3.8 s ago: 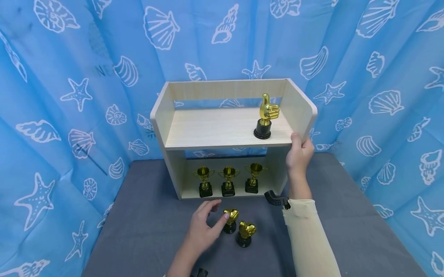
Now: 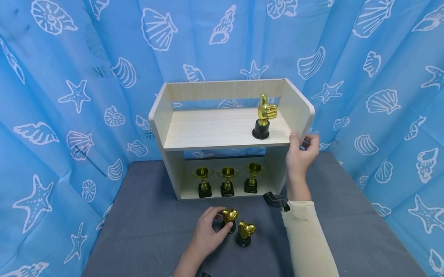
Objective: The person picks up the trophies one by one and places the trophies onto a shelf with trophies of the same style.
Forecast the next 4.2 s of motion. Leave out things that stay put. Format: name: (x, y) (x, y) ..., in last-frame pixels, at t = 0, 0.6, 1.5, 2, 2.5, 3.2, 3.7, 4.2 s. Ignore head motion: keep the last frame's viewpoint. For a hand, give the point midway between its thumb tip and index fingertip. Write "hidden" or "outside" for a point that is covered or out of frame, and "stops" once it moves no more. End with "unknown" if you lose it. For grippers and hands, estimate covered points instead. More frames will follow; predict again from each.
gold thumbs-up trophy: (230, 221) (230, 221) (229, 220) (226, 218) (225, 216) (224, 215) stops
left hand: (235, 216) (235, 216) (235, 215) (233, 213) (232, 212) (232, 209) stops

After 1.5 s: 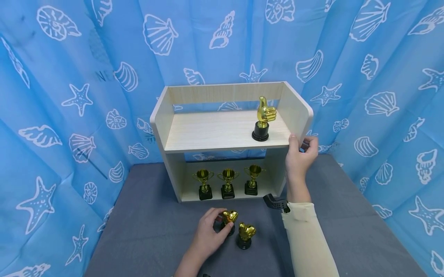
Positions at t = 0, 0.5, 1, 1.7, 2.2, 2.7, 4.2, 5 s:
gold thumbs-up trophy: (229, 222) (226, 220) (225, 218) (225, 216) (223, 215) stops
left hand: (236, 217) (233, 214) (233, 213) (232, 211) stops

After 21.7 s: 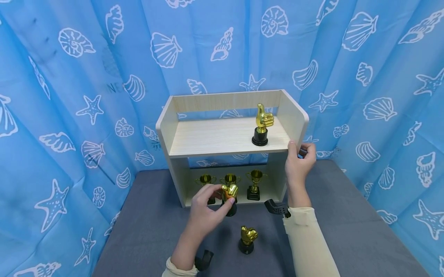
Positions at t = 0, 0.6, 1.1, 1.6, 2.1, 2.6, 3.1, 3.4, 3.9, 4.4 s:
gold thumbs-up trophy: (230, 198) (229, 196) (228, 195) (228, 193) (229, 190) (230, 189) (231, 187) stops
left hand: (235, 195) (235, 193) (234, 191) (233, 189) (234, 187) (235, 185) (236, 184) (235, 183) stops

